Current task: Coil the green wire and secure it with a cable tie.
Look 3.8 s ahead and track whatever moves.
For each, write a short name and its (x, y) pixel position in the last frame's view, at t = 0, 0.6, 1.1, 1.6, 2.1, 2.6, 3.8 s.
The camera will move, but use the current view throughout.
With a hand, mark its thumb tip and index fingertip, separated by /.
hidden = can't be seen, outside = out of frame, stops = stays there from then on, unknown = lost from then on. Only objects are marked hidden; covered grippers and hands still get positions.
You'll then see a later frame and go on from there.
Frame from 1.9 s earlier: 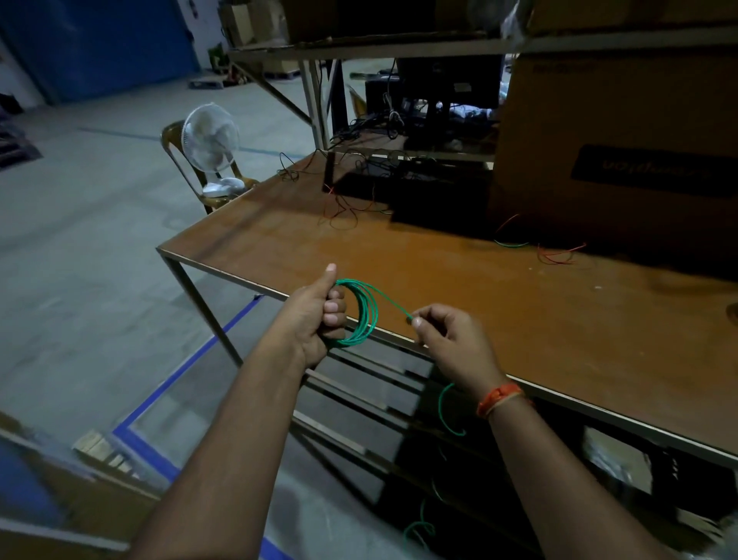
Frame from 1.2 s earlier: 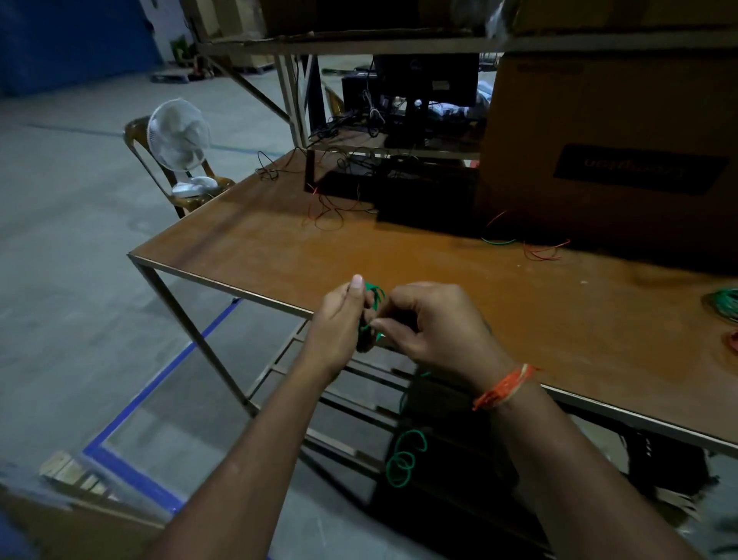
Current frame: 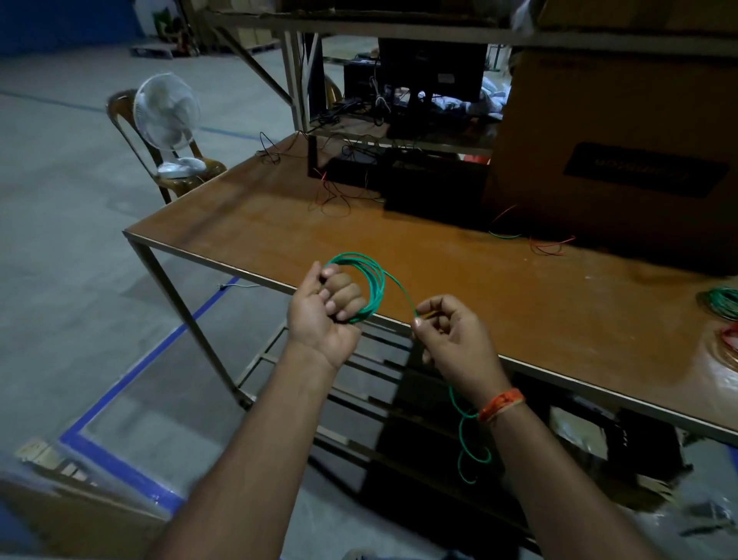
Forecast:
long green wire: (359, 285) (389, 299) (444, 307) (394, 259) (428, 276) (445, 294) (405, 276)
left hand: (324, 262)/(330, 275) (374, 265)/(388, 302) (438, 263)/(448, 299) (354, 237)/(372, 246) (421, 250)/(426, 284) (439, 255)/(456, 288) (381, 248)/(396, 269)
right hand: (414, 322)/(416, 319) (397, 290)/(395, 289) (460, 244)/(458, 299) (438, 311)/(441, 315) (438, 272)/(437, 272) (464, 236)/(463, 289) (432, 298)/(431, 299)

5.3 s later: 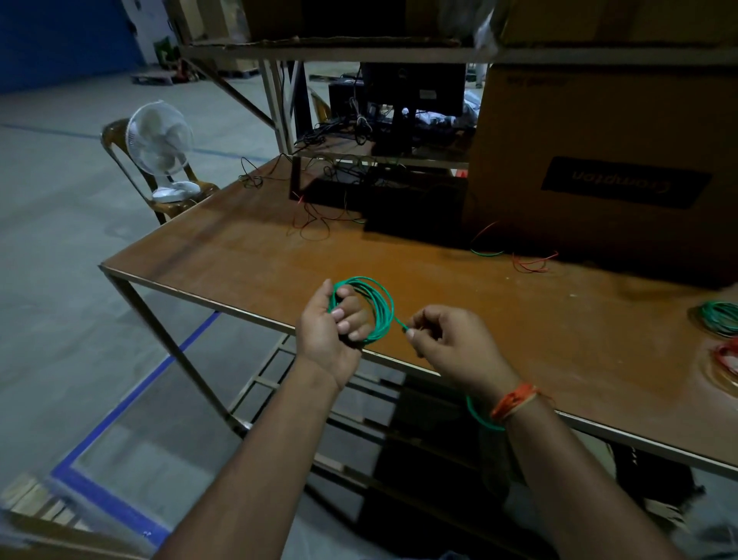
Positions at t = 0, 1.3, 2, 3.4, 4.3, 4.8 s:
long green wire: (364, 308) (387, 319) (340, 301) (444, 291) (560, 278) (560, 301)
left hand: (331, 281)/(343, 295) (360, 274)/(364, 308) (319, 262)/(334, 286) (430, 258)/(428, 284) (550, 241)/(551, 262) (565, 270)/(560, 278)
right hand: (408, 332)/(407, 337) (403, 290)/(401, 285) (346, 363)/(337, 378) (476, 270)/(470, 267) (574, 266)/(565, 251) (587, 294)/(589, 282)

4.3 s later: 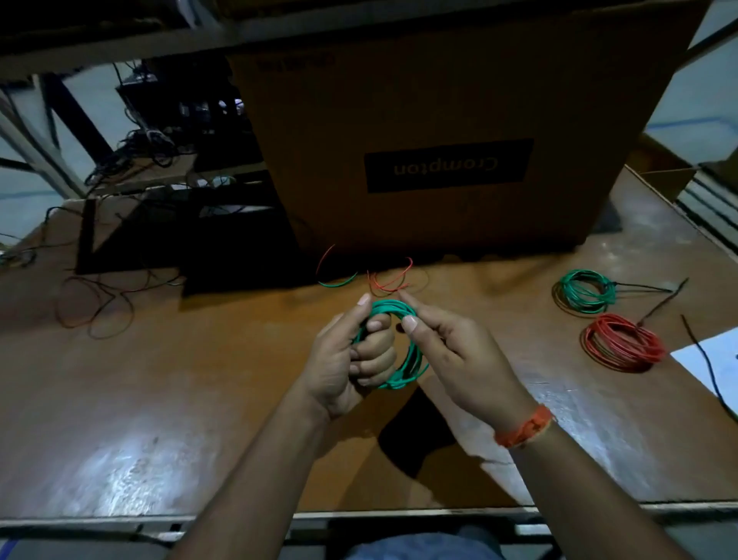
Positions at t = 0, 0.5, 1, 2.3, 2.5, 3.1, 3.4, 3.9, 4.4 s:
long green wire: (394, 343) (414, 352) (531, 381) (690, 413) (689, 412) (599, 392) (522, 366) (446, 355) (424, 359)
black cable tie: hidden outside outside outside outside (737, 351) (645, 328) (481, 340) (460, 323)
black cable tie: hidden outside outside outside outside (694, 352) (705, 383) stops
left hand: (369, 295)/(376, 329) (407, 312)/(407, 320) (529, 336)/(524, 346) (684, 363)/(679, 367) (682, 362)/(676, 366) (588, 344)/(586, 353) (510, 316)/(503, 327) (433, 315)/(434, 324) (402, 322)/(404, 330)
right hand: (407, 321)/(397, 294) (440, 334)/(441, 314) (568, 364)/(550, 361) outside outside (730, 357)/(735, 346) (610, 337)/(611, 336) (462, 345)/(463, 338) (445, 328)/(444, 322)

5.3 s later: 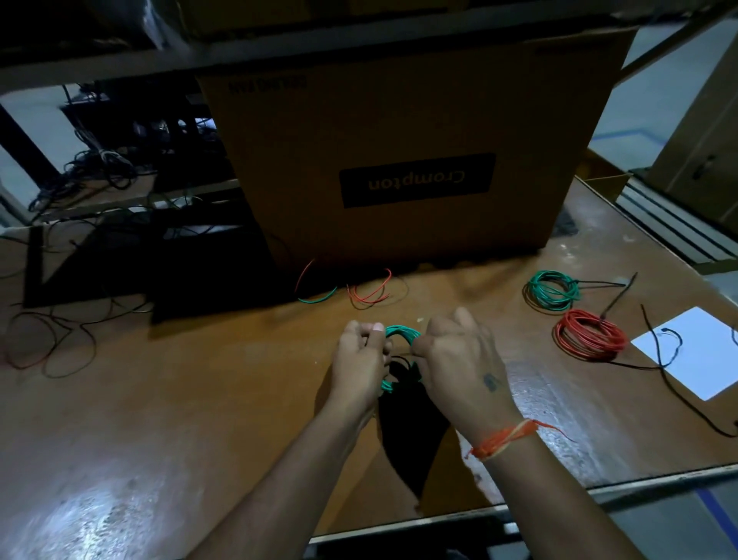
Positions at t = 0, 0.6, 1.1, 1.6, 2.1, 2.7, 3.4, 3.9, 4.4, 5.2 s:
long green wire: (399, 356) (399, 373) (407, 382) (403, 374) (401, 371) (403, 379) (396, 390) (399, 400) (400, 401) (407, 405)
black cable tie: (406, 353) (387, 348) (392, 347) (382, 347) (424, 339) (412, 330) (397, 339) (397, 339) (408, 345) (417, 324)
left hand: (377, 324)/(381, 330) (386, 344)/(401, 344) (391, 336)/(396, 355) (379, 339)/(388, 349) (380, 339)/(391, 345) (386, 337)/(401, 351) (393, 340)/(396, 362) (395, 339)/(406, 364) (406, 343)/(421, 364) (419, 349)/(421, 374)
right hand: (419, 360)/(421, 359) (407, 355)/(412, 359) (428, 341)/(417, 329) (427, 336)/(444, 302) (421, 339)/(416, 317) (416, 326)/(410, 332) (405, 335)/(405, 333) (402, 336)/(401, 339) (401, 336)/(417, 341) (431, 261)/(421, 265)

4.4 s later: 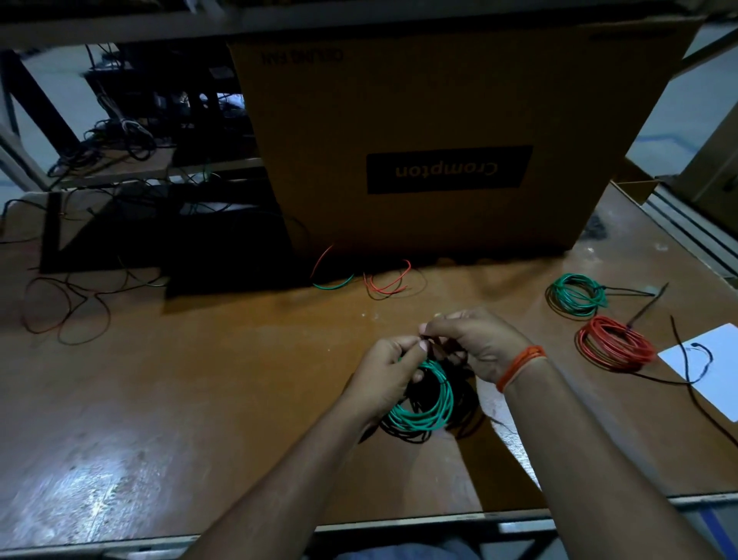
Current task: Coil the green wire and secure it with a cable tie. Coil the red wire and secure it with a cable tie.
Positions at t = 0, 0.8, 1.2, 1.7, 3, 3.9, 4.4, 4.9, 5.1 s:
long green wire: (421, 397) (424, 400) (409, 366) (456, 361) (617, 384) (628, 394) (635, 400) stops
black cable tie: (427, 339) (436, 318) (404, 325) (430, 279) (691, 334) hidden hidden (672, 357) (672, 357)
long thin red wire: (386, 283) (386, 283) (386, 283) (386, 283) (386, 283) (386, 283) (308, 291) (332, 349) (337, 382)
left hand: (425, 338)/(439, 361) (439, 345)/(439, 371) (414, 321)/(412, 340) (461, 309)/(480, 325) (561, 334)/(567, 336) (294, 300)/(302, 305) (268, 292)/(277, 294) (285, 330)/(298, 329) (306, 371)/(313, 367)
right hand: (420, 330)/(436, 336) (458, 255)/(448, 259) (425, 265)/(415, 279) (476, 326)/(474, 319) (641, 353)/(647, 347) (311, 277)/(318, 252) (322, 281)/(312, 279) (386, 365)/(363, 336) (413, 429)/(380, 422)

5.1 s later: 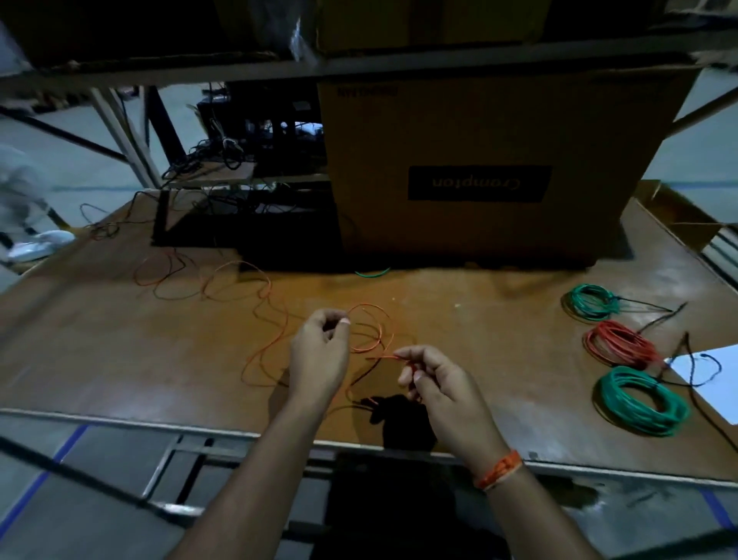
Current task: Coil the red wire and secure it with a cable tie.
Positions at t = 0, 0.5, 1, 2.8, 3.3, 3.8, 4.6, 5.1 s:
long thin red wire: (364, 335) (367, 399) (354, 374) (271, 358) (252, 313) (225, 341) (291, 328) (287, 300)
left hand: (342, 317)/(347, 316) (349, 358)/(358, 356) (348, 351)/(359, 339) (242, 317)/(255, 359) unknown
right hand: (420, 371)/(393, 357) (467, 414)/(446, 413) (383, 355)/(369, 357) (270, 317)/(277, 338) (282, 337)/(289, 345) (250, 352)/(247, 347) (277, 241)/(287, 308) (289, 252)/(301, 301)

